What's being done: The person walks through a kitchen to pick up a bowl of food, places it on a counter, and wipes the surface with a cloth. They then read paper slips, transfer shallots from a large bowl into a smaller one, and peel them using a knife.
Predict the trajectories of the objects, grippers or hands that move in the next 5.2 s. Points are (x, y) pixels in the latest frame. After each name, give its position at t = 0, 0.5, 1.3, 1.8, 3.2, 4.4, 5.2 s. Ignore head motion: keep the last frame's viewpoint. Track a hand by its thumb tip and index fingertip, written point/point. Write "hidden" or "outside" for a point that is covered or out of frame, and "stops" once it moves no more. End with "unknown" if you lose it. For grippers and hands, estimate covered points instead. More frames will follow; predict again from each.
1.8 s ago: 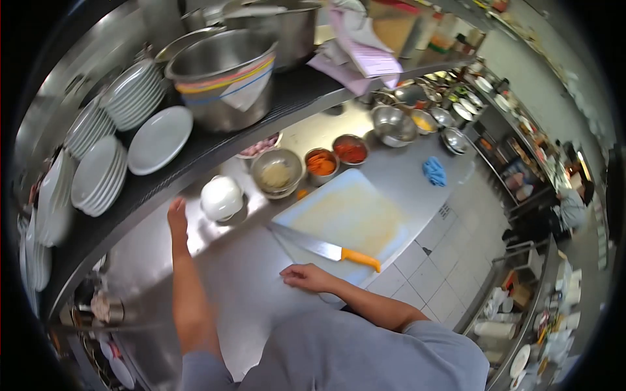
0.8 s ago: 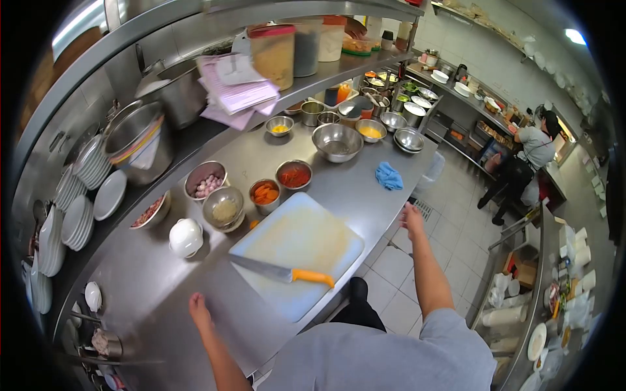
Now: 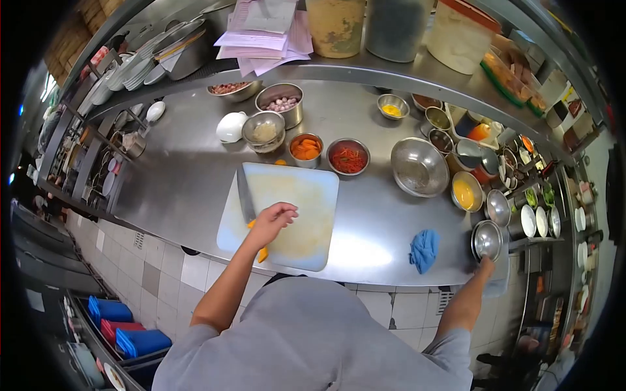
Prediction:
small steel bowl: (488, 240) (481, 246) (485, 288) (476, 258) (432, 238) stops
medium steel mixing bowl: hidden (460, 236) (467, 242) (459, 218) (203, 179) stops
large steel bowl of unpeeled shallots: (233, 89) (233, 89) (233, 89) (233, 89) hidden (173, 124) (179, 129)
left hand: (291, 213)/(296, 210) (412, 234)/(417, 227) (469, 226)/(480, 220) (446, 205)/(457, 194) (194, 126)/(192, 120) (165, 144)/(163, 148) (172, 152)/(175, 132)
right hand: (488, 253)/(485, 259) (482, 260)/(484, 256) (482, 296)/(480, 292) (476, 276)/(477, 275) (202, 215)/(213, 207) (170, 167)/(178, 152) (177, 149)/(181, 126)

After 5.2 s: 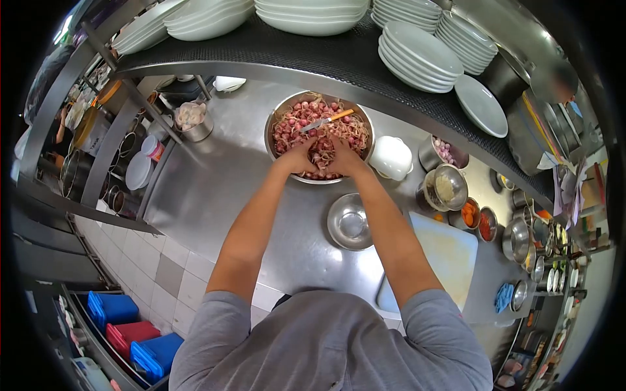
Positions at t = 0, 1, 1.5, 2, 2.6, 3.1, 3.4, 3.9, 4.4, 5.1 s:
medium steel mixing bowl: (353, 221) (353, 221) (353, 221) (353, 221) (353, 221) (353, 221) (353, 221) (353, 221) (365, 226) (435, 262)
large steel bowl of unpeeled shallots: (319, 136) (319, 136) (319, 136) (319, 136) (319, 136) (344, 110) (367, 109) (392, 99) stops
chef's knife with orange handle: (420, 268) (420, 268) (420, 268) (420, 268) (420, 268) (420, 268) (420, 268) (419, 268) (425, 291) (465, 289)
handful of unpeeled shallots: (322, 152) (322, 125) (354, 149) (360, 223) (359, 222) (359, 222) (359, 222) (359, 222) (368, 229) (436, 262)
left hand: (316, 174)/(315, 138) (317, 139)/(320, 117) (355, 171)/(355, 138) (354, 229)/(358, 206) (289, 171)/(275, 162) (329, 127)/(317, 120) (366, 112)/(349, 109) (331, 207)/(332, 204) (352, 241)/(353, 236) (405, 264)/(402, 264)
right hand: (327, 172)/(333, 135) (327, 139)/(334, 114) (359, 168)/(359, 139) (369, 227)/(368, 210) (388, 259)/(386, 255) (385, 285)/(385, 279) (389, 296)/(388, 291) (428, 298)/(435, 287) (432, 315)/(437, 302) (486, 309)/(492, 303)

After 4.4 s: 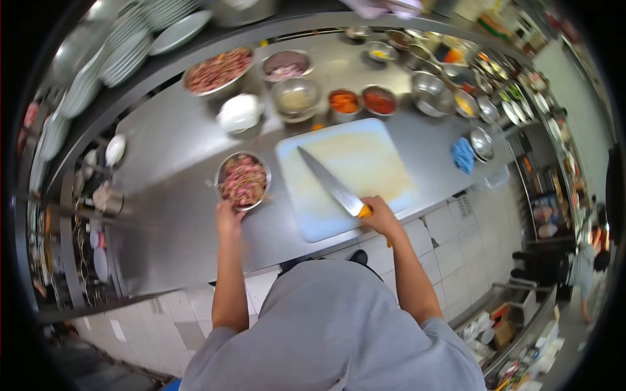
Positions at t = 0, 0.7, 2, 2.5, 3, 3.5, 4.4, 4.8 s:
small steel bowl: (481, 143) (481, 143) (496, 140) (510, 161) (519, 152) (485, 148) stops
medium steel mixing bowl: (243, 181) (324, 166) (324, 166) (324, 166) (324, 166) (324, 166) (324, 166) (329, 164)
medium steel mixing bowl: hidden hidden (487, 143) (488, 145) (502, 131) (446, 133) (426, 140) (426, 140)
chef's knife with orange handle: (346, 198) (395, 171) (395, 171) (395, 171) (395, 171) (395, 171) (392, 172) (406, 188)
handful of unpeeled shallots: (243, 181) (325, 165) (325, 165) (325, 165) (325, 165) (325, 165) (325, 165) (332, 165)
left hand: (231, 199)/(232, 195) (278, 186)/(283, 189) (479, 141)/(472, 133) (479, 134)/(477, 126) (492, 131)/(493, 128) (442, 137)/(438, 137) (319, 156)/(314, 155) (326, 153)/(317, 146)
right hand: (365, 217)/(361, 201) (438, 176)/(442, 166) (506, 144)/(508, 146) (516, 172)/(517, 174) (522, 163)/(523, 165) (499, 157)/(499, 156) (412, 188)/(406, 169) (425, 208)/(415, 196)

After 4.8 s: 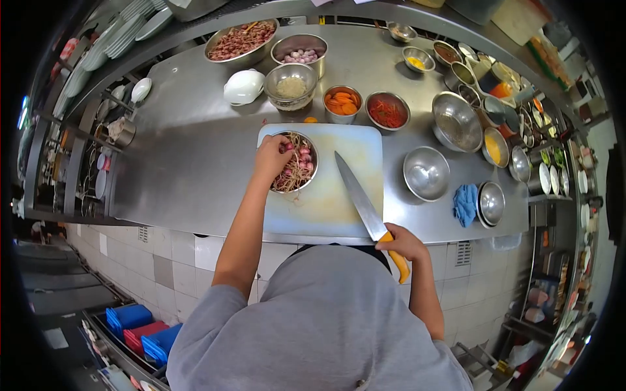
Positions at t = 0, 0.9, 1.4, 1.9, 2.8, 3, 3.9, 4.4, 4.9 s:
medium steel mixing bowl: (292, 162) (341, 172) (377, 171) stops
chef's knife with orange handle: (370, 217) (429, 215) (456, 194) (435, 177) (431, 179) (428, 174) (448, 159) (438, 159) (444, 156)
handful of unpeeled shallots: (294, 164) (343, 173) (384, 173) stops
single red shallot: (289, 147) (327, 152) (390, 144) (432, 195) (437, 195) (434, 191) (436, 174) (439, 177) (436, 168)
left hand: (290, 151)/(285, 141) (331, 156)/(327, 147) (393, 153)/(390, 140) (434, 187)/(435, 184) (442, 188)/(442, 183) (438, 186)/(442, 179) (434, 175)/(437, 168) (438, 178)/(434, 170) (435, 171)/(434, 165)
right hand: (377, 247)/(376, 229) (422, 240)/(419, 217) (454, 223)/(447, 205) (456, 209)/(453, 181) (443, 201)/(447, 185) (439, 197)/(444, 181) (457, 174)/(447, 180) (444, 180)/(443, 176) (447, 178)/(448, 166)

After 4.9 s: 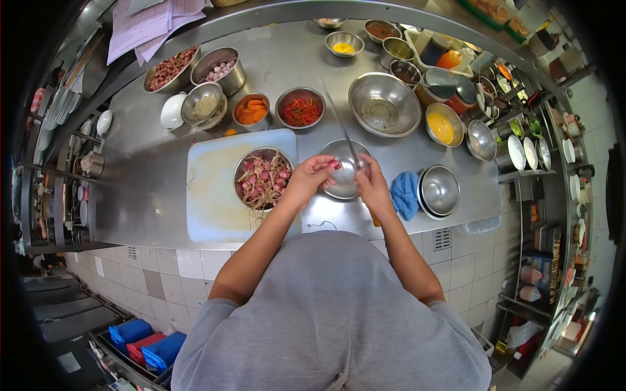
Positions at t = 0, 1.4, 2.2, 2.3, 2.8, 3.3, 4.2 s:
chef's knife with orange handle: (351, 149) (344, 159) (345, 157) (347, 157) (345, 157) (339, 157) (331, 170)
single red shallot: (336, 165) (336, 172) (339, 171) (340, 170) (336, 168) (323, 170) (321, 178)
left hand: (333, 169)/(335, 162) (332, 174)/(336, 166) (339, 177)/(340, 165) (340, 175)/(342, 164) (332, 169)/(333, 162) (322, 164)/(325, 162) (322, 160)/(324, 174)
right hand: (353, 174)/(358, 159) (355, 169)/(343, 175) (354, 172)/(345, 175) (357, 171)/(346, 176) (355, 170)/(344, 175) (350, 174)/(360, 158) (343, 191)/(349, 162)

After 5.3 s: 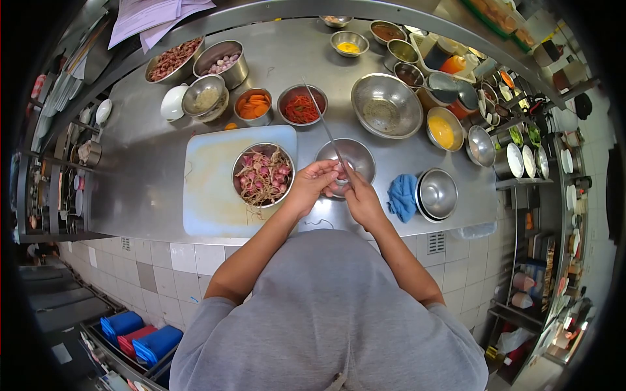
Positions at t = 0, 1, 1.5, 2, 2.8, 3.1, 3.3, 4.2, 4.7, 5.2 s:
chef's knife with orange handle: (336, 154) (332, 169) (334, 158) (322, 171) (320, 164) (326, 157) (337, 157) (323, 161) (332, 161) (331, 164)
single red shallot: (338, 170) (325, 174) (334, 169) (323, 184) (325, 182) (329, 175) (333, 169) (327, 178) (332, 168) (329, 171)
left hand: (335, 173)/(337, 167) (325, 161)/(329, 177) (327, 166)/(331, 159) (330, 169)/(331, 161) (326, 170)/(329, 161) (326, 169)/(329, 162) (327, 169)/(330, 162) (322, 165)/(322, 163) (324, 166)/(324, 166) (325, 170)/(324, 166)
right hand: (348, 188)/(347, 164) (346, 189)/(354, 170) (345, 189)/(342, 165) (329, 195)/(341, 162) (333, 189)/(336, 162) (336, 182)/(337, 161) (344, 179)/(340, 162) (334, 188)/(335, 162) (342, 184)/(337, 166) (342, 185)/(337, 168)

